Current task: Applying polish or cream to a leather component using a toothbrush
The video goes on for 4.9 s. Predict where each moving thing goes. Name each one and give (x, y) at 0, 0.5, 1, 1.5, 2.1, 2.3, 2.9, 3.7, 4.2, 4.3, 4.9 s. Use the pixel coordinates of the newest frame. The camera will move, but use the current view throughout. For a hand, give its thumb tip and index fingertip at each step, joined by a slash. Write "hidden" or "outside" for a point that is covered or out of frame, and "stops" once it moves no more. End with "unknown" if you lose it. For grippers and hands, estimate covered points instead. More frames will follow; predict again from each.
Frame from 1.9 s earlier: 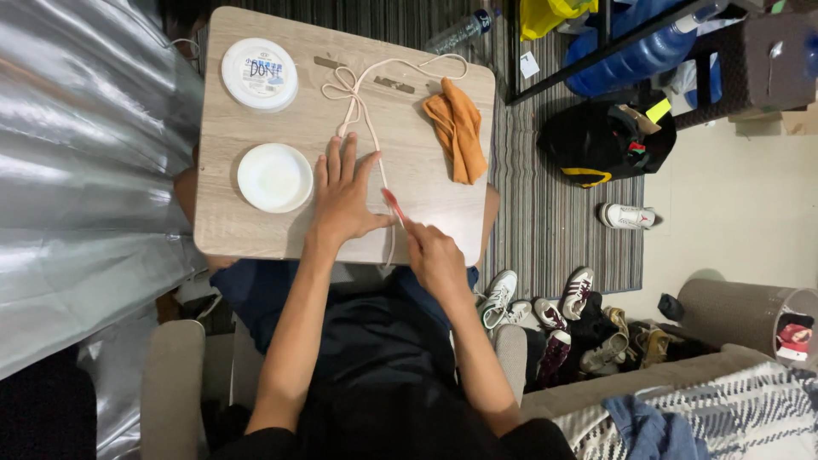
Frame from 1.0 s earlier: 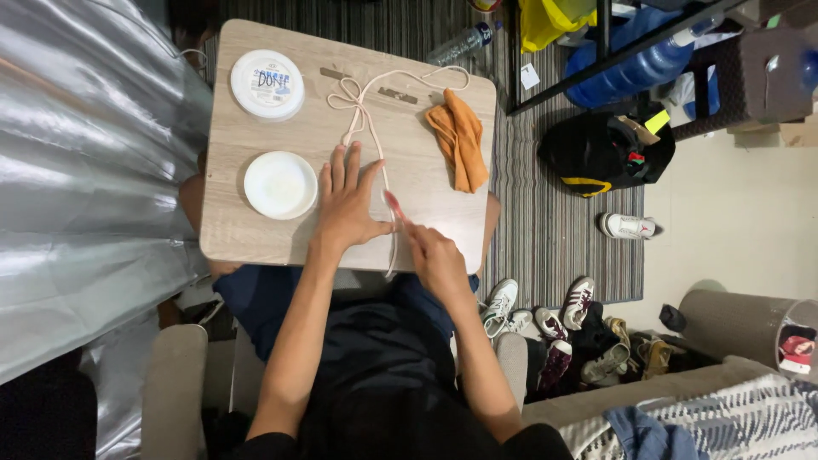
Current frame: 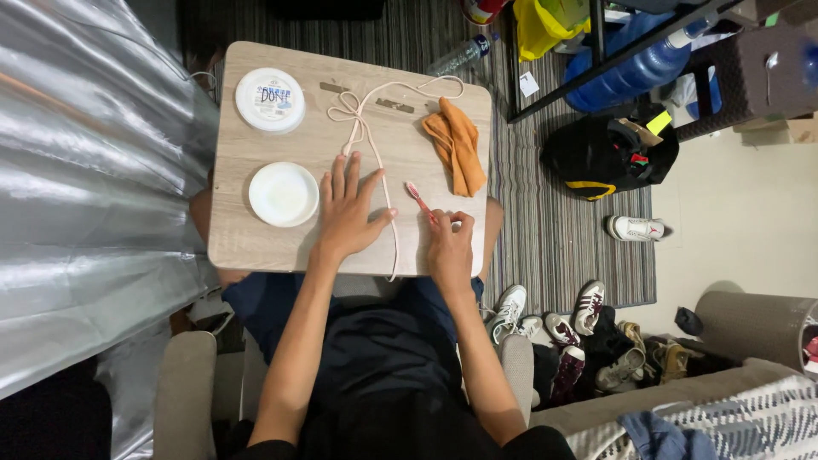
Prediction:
red toothbrush: (431, 216) (438, 212) (453, 232) stops
orange cloth: (456, 146) (456, 146) (456, 146) (436, 128) (398, 192) (380, 204) (381, 203) (383, 202) (386, 244) (385, 226) (382, 229)
left hand: (395, 214)/(380, 172) (383, 200)/(378, 172) (381, 199)/(376, 172) (377, 198)/(383, 172) (368, 203)/(385, 178) stops
right hand: (435, 225)/(433, 213) (432, 218)/(440, 205) (441, 204)/(453, 195) (431, 144)/(444, 107) (403, 203)/(403, 182) (387, 206)/(379, 190) (391, 236)/(385, 215) (393, 212)/(385, 195) (398, 249)/(386, 235) (397, 232)/(386, 216) (395, 231)/(381, 216)

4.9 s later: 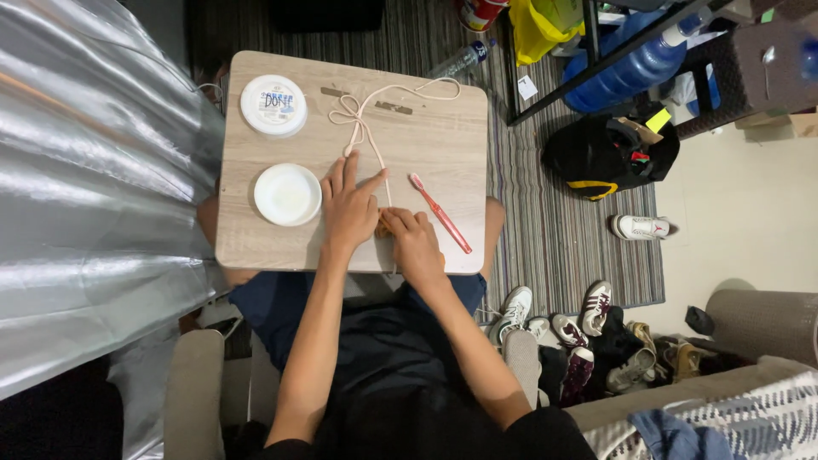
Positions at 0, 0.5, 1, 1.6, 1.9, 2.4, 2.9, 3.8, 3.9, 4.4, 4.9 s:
orange cloth: (383, 227) (385, 208) (385, 207) (385, 207) (406, 240) (441, 296) (395, 229) (393, 266) (395, 271) (389, 207) (392, 237)
right hand: (396, 229)/(382, 214) (395, 217)/(383, 197) (393, 230)/(381, 210) (391, 209)/(381, 194) (393, 223)/(382, 202) (397, 269)/(387, 248) (406, 237)/(395, 225) (407, 274)/(397, 253) (410, 278)/(398, 259) (400, 217)/(393, 200) (403, 245)/(394, 225)

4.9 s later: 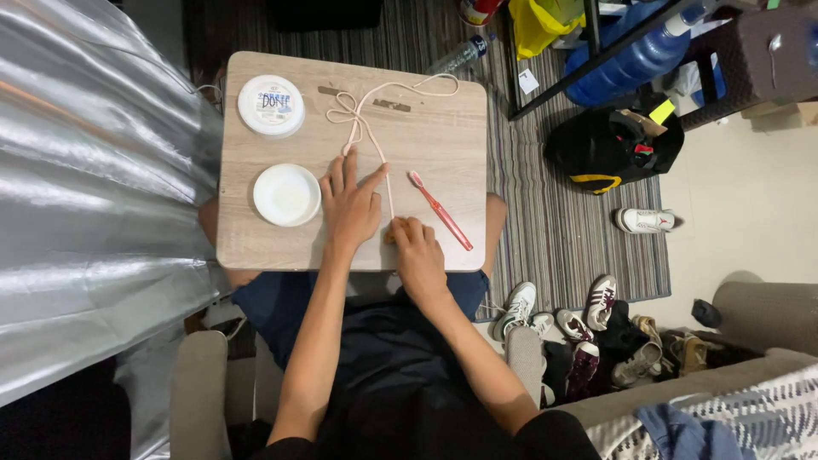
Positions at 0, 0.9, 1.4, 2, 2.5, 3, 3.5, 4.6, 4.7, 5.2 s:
orange cloth: (391, 235) (398, 208) (386, 270) (387, 287) (397, 286) (397, 232) (400, 258) (384, 237) (386, 216) hidden
right hand: (402, 243)/(394, 224) (396, 227)/(382, 209) (398, 271)/(383, 256) (400, 286)/(386, 274) (406, 289)/(400, 283) (403, 235)/(396, 233) (409, 260)/(401, 255) (396, 241)/(383, 237) (398, 222)/(385, 213) (394, 248)/(385, 243)

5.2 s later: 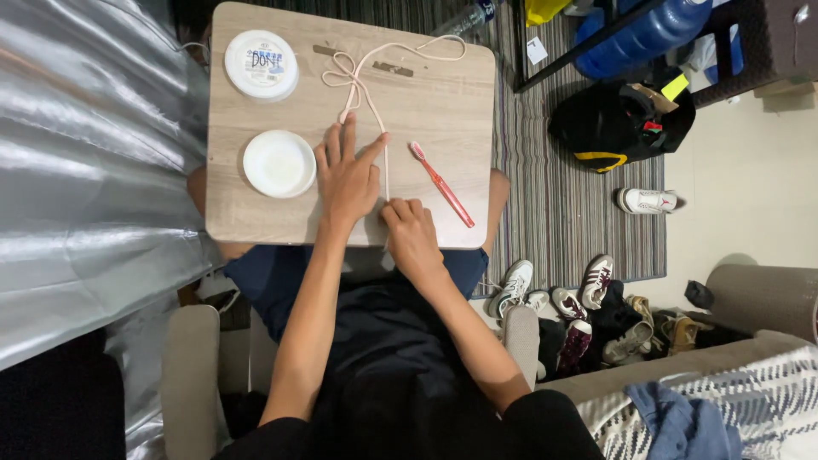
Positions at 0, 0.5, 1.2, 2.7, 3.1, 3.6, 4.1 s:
orange cloth: hidden hidden (402, 255) (388, 274) (383, 278) (381, 275) (387, 273)
left hand: (370, 167)/(387, 138) (377, 154)/(387, 135) (388, 160)/(385, 135) (387, 262)/(378, 225) (376, 257)/(373, 245) (380, 255)/(373, 234) (393, 267)/(373, 258)
right hand: (393, 223)/(384, 218) (393, 184)/(383, 180) (411, 218)/(404, 214) (407, 253)/(401, 241) (390, 257)/(388, 242) (391, 253)/(391, 250) (395, 248)/(400, 245)

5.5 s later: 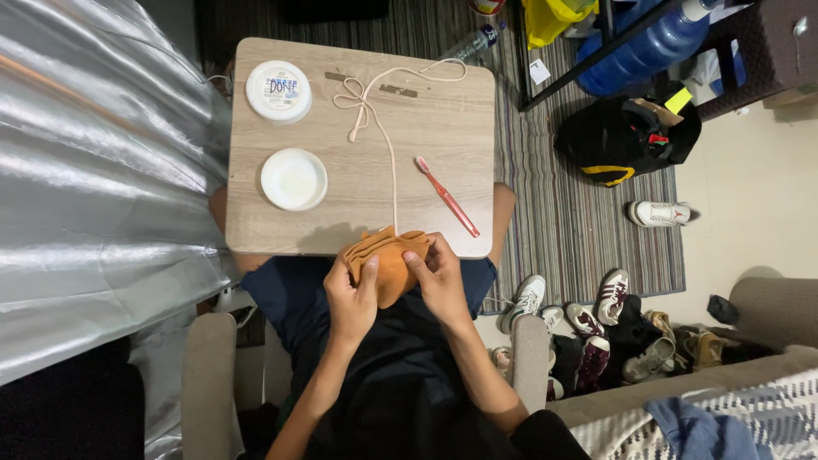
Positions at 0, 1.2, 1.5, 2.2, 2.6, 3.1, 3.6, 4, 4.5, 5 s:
orange cloth: (389, 264) (387, 275) (389, 277) (396, 274) (395, 264) (397, 273) (400, 294) (403, 295) (406, 295) (410, 282)
left hand: (371, 257)/(370, 251) (374, 270)/(370, 256) (370, 265)/(370, 239) (381, 273)/(368, 239) (375, 259)/(392, 250) (391, 267)/(390, 257) (399, 274)/(388, 267) (393, 275)/(385, 269) (386, 272)/(386, 271) (370, 252)/(382, 242)
right hand: (406, 251)/(411, 248) (410, 255)/(411, 256) (411, 252)/(411, 251) (410, 258)/(407, 255) (405, 256)/(403, 250) (390, 274)/(389, 246) (385, 291)/(393, 287) (388, 299)/(390, 278) (387, 289)/(382, 274) (389, 272)/(382, 255)

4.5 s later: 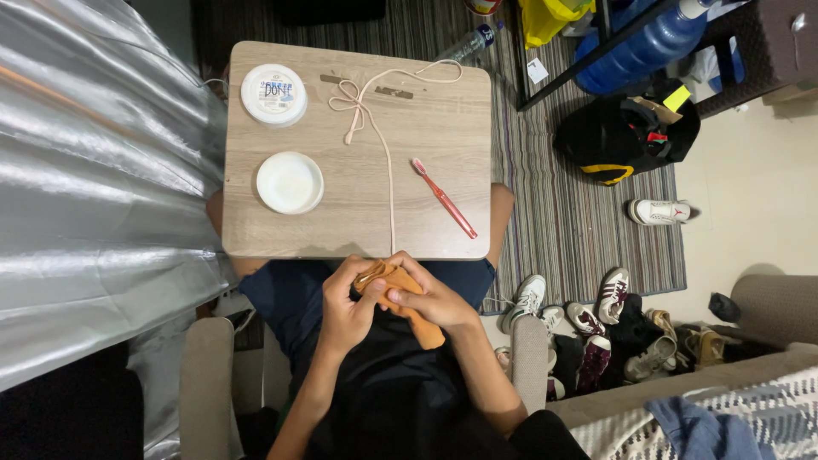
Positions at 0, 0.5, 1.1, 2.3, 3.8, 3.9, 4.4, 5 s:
orange cloth: (403, 296) (406, 284) (415, 238) stops
left hand: (381, 274)/(382, 273) (366, 254)/(378, 244) (369, 230)/(366, 242) (371, 216)/(365, 233) stops
right hand: (384, 291)/(378, 276) (385, 274)/(379, 256) (429, 257)/(421, 225) (425, 255)/(413, 227) (420, 252)/(414, 226) stops

